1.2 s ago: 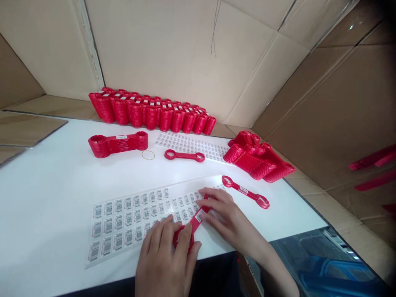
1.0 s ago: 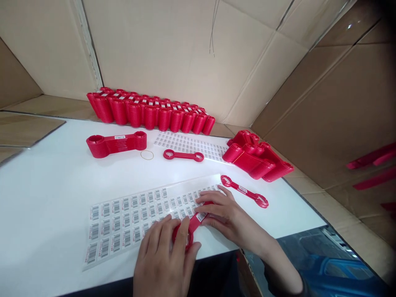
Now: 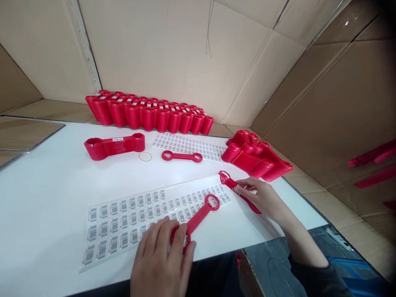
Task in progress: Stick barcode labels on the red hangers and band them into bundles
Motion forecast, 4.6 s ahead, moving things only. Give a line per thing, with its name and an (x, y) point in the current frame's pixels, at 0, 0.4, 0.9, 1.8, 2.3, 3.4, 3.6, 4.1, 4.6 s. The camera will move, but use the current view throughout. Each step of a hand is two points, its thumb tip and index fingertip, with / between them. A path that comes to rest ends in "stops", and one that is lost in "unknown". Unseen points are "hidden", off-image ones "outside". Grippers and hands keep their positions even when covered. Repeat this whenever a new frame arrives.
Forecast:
red plastic hanger: (241, 192) (242, 193) (248, 187) (250, 190) stops
red plastic hanger: (197, 219) (196, 220) (197, 220) (191, 226) (190, 223) (192, 219) stops
small barcode label: hidden hidden hidden hidden (173, 207) (195, 215) stops
right hand: (236, 186)/(234, 186) (237, 188)/(237, 187) (244, 186)/(242, 182) (164, 196)/(160, 194) (181, 204)/(181, 205) (197, 205)/(198, 212) (197, 206)/(198, 213) (198, 207)/(198, 214) (200, 205)/(205, 183)

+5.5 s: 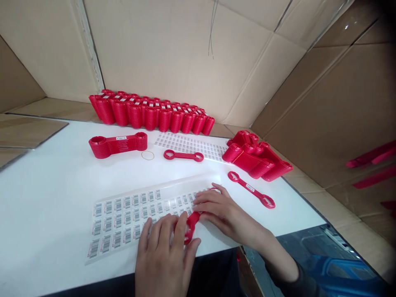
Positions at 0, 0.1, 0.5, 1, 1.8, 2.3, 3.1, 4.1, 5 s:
red plastic hanger: (199, 213) (203, 208) (207, 215) (249, 187) (246, 187) (249, 183) stops
small barcode label: (203, 204) (204, 203) (210, 210) hidden hidden (248, 181) stops
small barcode label: hidden hidden hidden hidden hidden hidden (187, 205) (204, 217) (203, 217)
left hand: (190, 236)/(186, 213) (190, 237)/(186, 213) (188, 235)/(187, 217) (187, 236)/(188, 222) stops
right hand: (205, 215)/(195, 213) (212, 210)/(201, 205) (210, 216)/(202, 213) (250, 184)/(251, 184) (246, 186)/(242, 184) (177, 192)/(171, 185) (192, 202)/(191, 204) (207, 209)/(207, 216) (207, 209)/(207, 216)

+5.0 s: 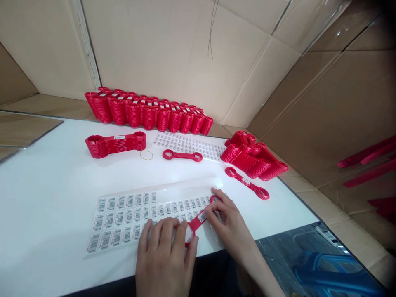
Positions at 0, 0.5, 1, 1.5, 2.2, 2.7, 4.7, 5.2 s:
red plastic hanger: (199, 220) (198, 220) (198, 218) (203, 219) (246, 180) (247, 182) (113, 136) (114, 135)
small barcode label: (202, 217) (201, 217) (202, 213) hidden hidden hidden (117, 134) (117, 134)
right hand: (206, 209)/(206, 216) (204, 209)/(205, 214) (198, 209)/(210, 184) (201, 227)/(193, 221) (241, 176)/(239, 176) (245, 177)/(243, 179) (121, 140)/(119, 138) (130, 141)/(119, 132)

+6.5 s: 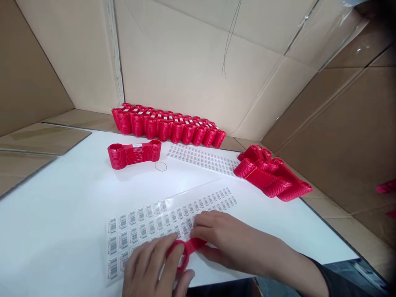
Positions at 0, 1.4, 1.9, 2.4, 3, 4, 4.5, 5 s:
red plastic hanger: (197, 243) (196, 232) (195, 233) (194, 235) (194, 236) (194, 236) (193, 236) (195, 233)
small barcode label: hidden (175, 216) (201, 226) (198, 230) (198, 231) (197, 231) (196, 232) (198, 229)
right hand: (203, 251)/(201, 249) (183, 217)/(180, 219) (203, 216)/(205, 224) (200, 221)/(200, 227) (200, 222)/(200, 229) (199, 222)/(199, 228) (198, 225)/(199, 229) (193, 233)/(204, 195)

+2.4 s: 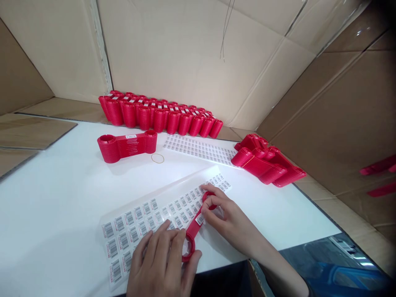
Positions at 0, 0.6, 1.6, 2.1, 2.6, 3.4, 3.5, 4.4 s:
red plastic hanger: (196, 225) (195, 226) (196, 226) (195, 226) (197, 223) (203, 212) (190, 188) (155, 174)
small barcode label: (200, 219) (199, 221) (199, 220) (198, 222) (199, 218) (207, 207) (192, 186) (157, 173)
left hand: (189, 247)/(184, 232) (189, 247)/(184, 231) (190, 246)/(184, 232) (189, 247)/(184, 233) (189, 247)/(184, 233) (192, 250)/(183, 223) (189, 246)/(181, 221) (188, 249)/(185, 235)
right hand: (201, 211)/(202, 216) (201, 212)/(202, 219) (200, 212)/(201, 218) (200, 215)/(200, 219) (194, 223)/(204, 186) (203, 215)/(194, 207) (189, 193)/(183, 189) (156, 207)/(153, 210)

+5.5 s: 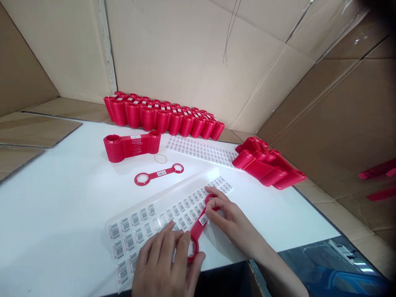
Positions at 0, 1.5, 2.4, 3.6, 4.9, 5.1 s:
red plastic hanger: (200, 225) (200, 225) (199, 221) (171, 172) (157, 174) (155, 176)
small barcode label: (204, 219) (203, 220) (201, 218) (176, 170) (161, 173) (159, 174)
right hand: (205, 208)/(207, 216) (203, 211)/(204, 217) (197, 221)/(206, 191) (176, 173)/(172, 170) (160, 177)/(157, 175) (158, 179)/(155, 174)

